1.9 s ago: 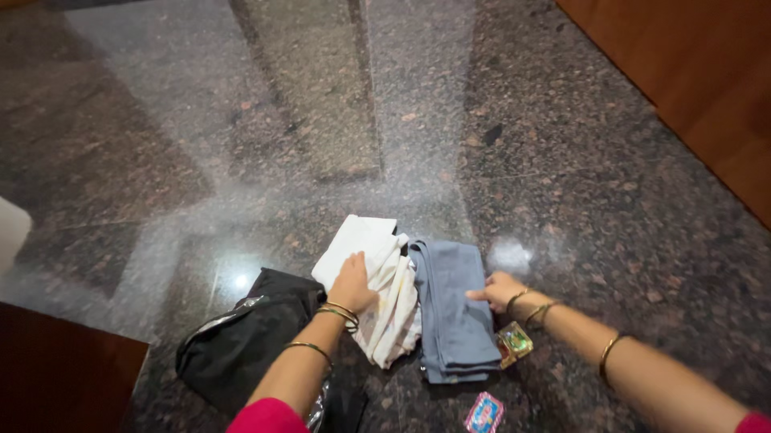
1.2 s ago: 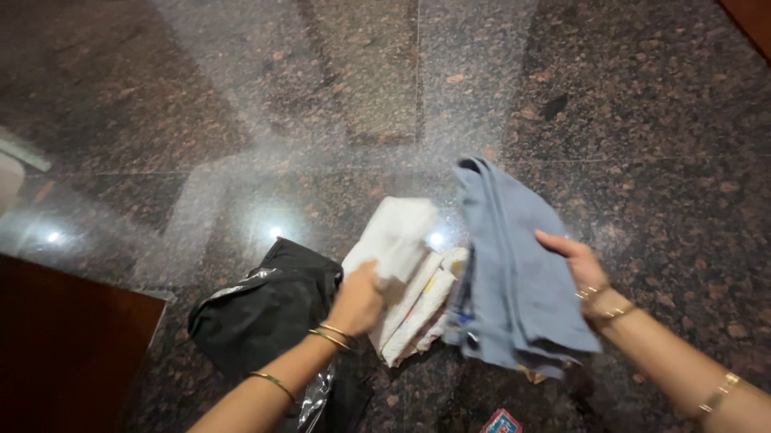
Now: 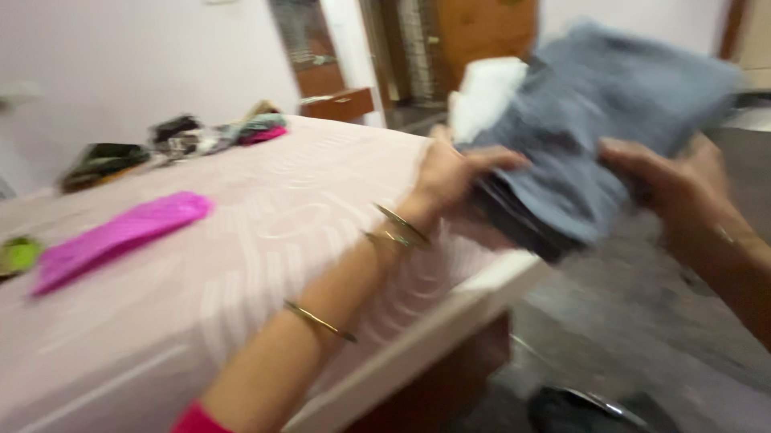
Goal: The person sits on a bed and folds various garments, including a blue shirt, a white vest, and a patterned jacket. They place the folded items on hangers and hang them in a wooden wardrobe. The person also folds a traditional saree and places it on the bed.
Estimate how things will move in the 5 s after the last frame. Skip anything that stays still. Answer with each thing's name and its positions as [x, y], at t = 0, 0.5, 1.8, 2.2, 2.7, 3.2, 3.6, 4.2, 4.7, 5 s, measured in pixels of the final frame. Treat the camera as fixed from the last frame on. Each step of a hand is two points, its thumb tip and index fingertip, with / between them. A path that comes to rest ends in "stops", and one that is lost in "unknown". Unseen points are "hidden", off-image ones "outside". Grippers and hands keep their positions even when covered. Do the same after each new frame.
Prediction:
blue-grey trousers: [596, 132] [305, 149] [298, 189] [313, 199] [317, 210] [317, 197] [297, 197] [326, 143] stops
white buttoned vest: [485, 94] [244, 150] [260, 181] [277, 194] [284, 205] [284, 193] [265, 196] [281, 144] stops
cream patterned shirt: [482, 229] [275, 194] [277, 221] [296, 236] [288, 258] [294, 246] [284, 233] [291, 176] stops
pink polka-dot plastic bag: [120, 238] [120, 238] [170, 214] [149, 206] [169, 206] stops
thin wire hanger: hidden hidden [66, 216] [66, 216] [66, 216] [73, 205] [127, 159] [223, 77] [263, 115] [255, 164]
left hand: [517, 154]/[505, 147] [261, 158]/[261, 165] [178, 236]/[186, 217] [172, 222]/[157, 213] [131, 233]/[119, 225] [119, 196]/[117, 207] [154, 118]/[158, 134] [203, 40]/[205, 61] [173, 74]/[184, 87] [220, 160]/[225, 167]
right hand: [603, 155]/[623, 132] [304, 151]/[341, 122] [296, 181]/[308, 183] [296, 197]/[307, 197] [292, 210]/[303, 214] [297, 209]/[309, 218] [315, 189]/[323, 204] [297, 158]/[303, 156] [291, 138]/[290, 141] [287, 178]/[288, 174]

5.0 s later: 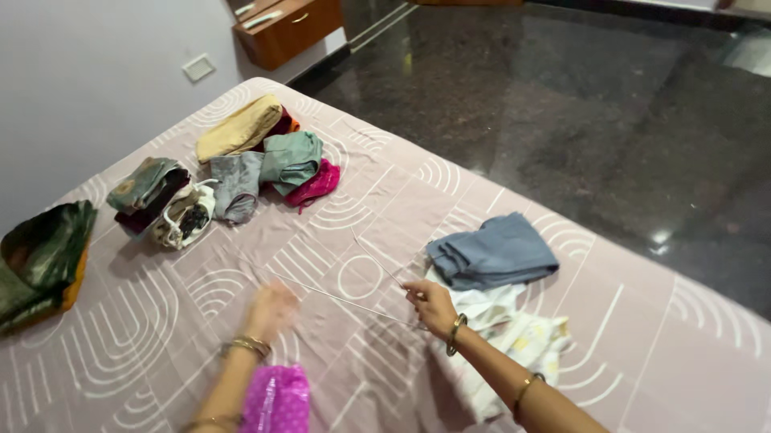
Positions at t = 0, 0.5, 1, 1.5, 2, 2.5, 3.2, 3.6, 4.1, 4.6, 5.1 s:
blue-grey trousers: [494, 253] [494, 253] [494, 253] [494, 253] [503, 248] [475, 271] [484, 292] [514, 258] [499, 268] [478, 282] [505, 278]
thin wire hanger: [355, 289] [350, 299] [344, 290] [344, 290] [363, 291] [321, 291] [309, 275] [315, 250] [443, 236] [431, 294] [449, 334]
left hand: [284, 289]/[289, 291] [273, 396]/[282, 372] [292, 359]/[293, 323] [365, 343]/[364, 325] [361, 283]/[352, 268] [333, 273]/[325, 277] [306, 257]/[308, 259] [317, 237]/[321, 234] [447, 243]/[459, 229] [471, 343]/[463, 286] [454, 311]/[504, 317]
right hand: [413, 300]/[406, 288] [443, 335]/[438, 319] [456, 345]/[456, 331] [474, 273]/[482, 259] [515, 249]/[512, 250] [495, 262]/[490, 269] [455, 324]/[451, 292] [505, 245]/[509, 249] [421, 275]/[455, 251] [407, 275]/[423, 247] [435, 258]/[446, 232]

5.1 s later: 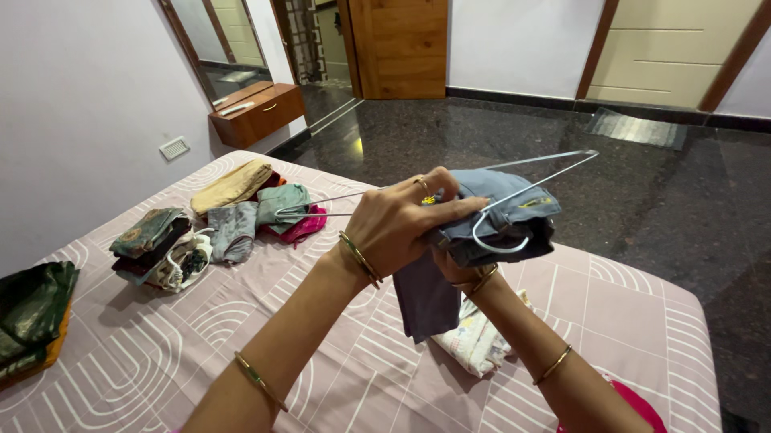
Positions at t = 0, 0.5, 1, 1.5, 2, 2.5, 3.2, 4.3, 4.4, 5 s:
blue-grey trousers: [482, 229] [484, 207] [491, 196] [402, 293] [394, 329] [405, 293] [419, 305] [396, 290] [399, 297] [398, 297]
thin wire hanger: [458, 198] [472, 167] [500, 176] [448, 210] [422, 240] [419, 213] [415, 229] [415, 218] stops
left hand: [454, 221]/[486, 203] [459, 200]/[475, 174] [469, 256]/[482, 245] [447, 220]/[451, 216] [430, 225]/[426, 220] [420, 196]/[418, 190] [418, 217]/[416, 211] [413, 200]/[409, 198] stops
right hand: [429, 234]/[436, 208] [441, 214]/[455, 186] [454, 201]/[456, 173] [435, 213]/[433, 200] [450, 267]/[464, 278] [419, 296]/[415, 282] [428, 262]/[439, 259] [391, 295]/[390, 255] [389, 283]/[391, 251] [436, 298]/[471, 244]

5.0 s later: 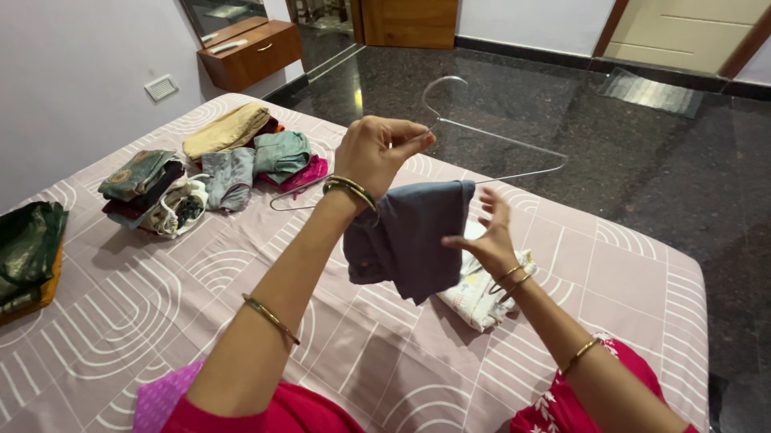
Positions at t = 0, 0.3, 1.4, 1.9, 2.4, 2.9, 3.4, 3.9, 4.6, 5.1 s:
blue-grey trousers: [410, 238] [414, 242] [367, 319] stops
white buttoned vest: [472, 247] [472, 247] [472, 247] [495, 212] [459, 277] [470, 288] [470, 256] [452, 339] stops
thin wire hanger: [428, 156] [420, 141] [362, 261] stops
left hand: [434, 137]/[428, 133] [404, 113]/[406, 112] [375, 272]/[353, 241] [435, 325]/[397, 285] [434, 275]/[440, 264] [471, 282]/[450, 237] [413, 197]/[426, 204] [383, 298]/[386, 284] [446, 328]/[432, 326] [445, 330]/[444, 333]
right hand: [443, 244]/[483, 191] [439, 284]/[437, 232] [426, 303]/[434, 286] [515, 200]/[512, 205] [471, 295]/[477, 242] [493, 237]/[488, 239] [544, 174]/[538, 166] [465, 282]/[463, 271] [461, 334]/[462, 326] [451, 334]/[449, 340]

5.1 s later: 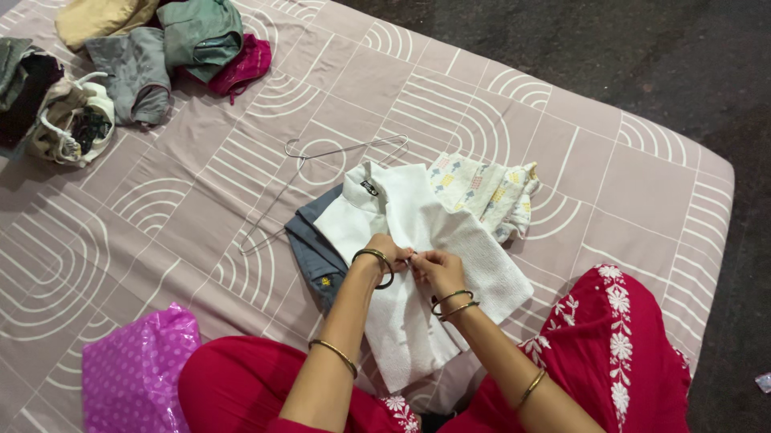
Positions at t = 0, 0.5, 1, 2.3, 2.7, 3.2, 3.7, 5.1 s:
left hand: [410, 250]/[410, 254] [415, 249]/[406, 250] [414, 241]/[406, 247] [409, 281]/[419, 271] [449, 290]/[429, 287] [443, 291]/[435, 295] [444, 288]/[436, 290] [439, 278]/[430, 255]
right hand: [416, 258]/[414, 264] [423, 253]/[419, 257] [410, 255]/[413, 250] [458, 268]/[451, 268] [454, 300]/[452, 295] [445, 296]/[444, 301] [450, 291]/[450, 293] [516, 203]/[516, 210]

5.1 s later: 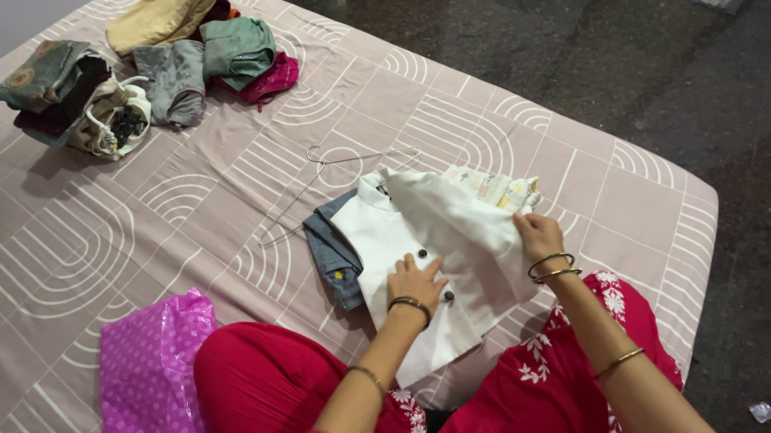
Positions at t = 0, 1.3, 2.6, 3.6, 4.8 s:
blue-grey trousers: [333, 253] [333, 253] [407, 111] [463, 275] [432, 248]
white buttoned vest: [434, 267] [398, 270] [411, 270] [376, 265] [357, 216]
thin wire hanger: [333, 183] [327, 207] [419, 2] [407, 193] [314, 179]
left hand: [443, 281]/[436, 260] [333, 286]/[338, 268] [320, 246]/[316, 206] [372, 178]/[363, 153] [300, 136]/[298, 140]
right hand: [517, 217]/[517, 225] [326, 201]/[331, 188] outside [403, 150]/[405, 155] [457, 160]/[460, 148]

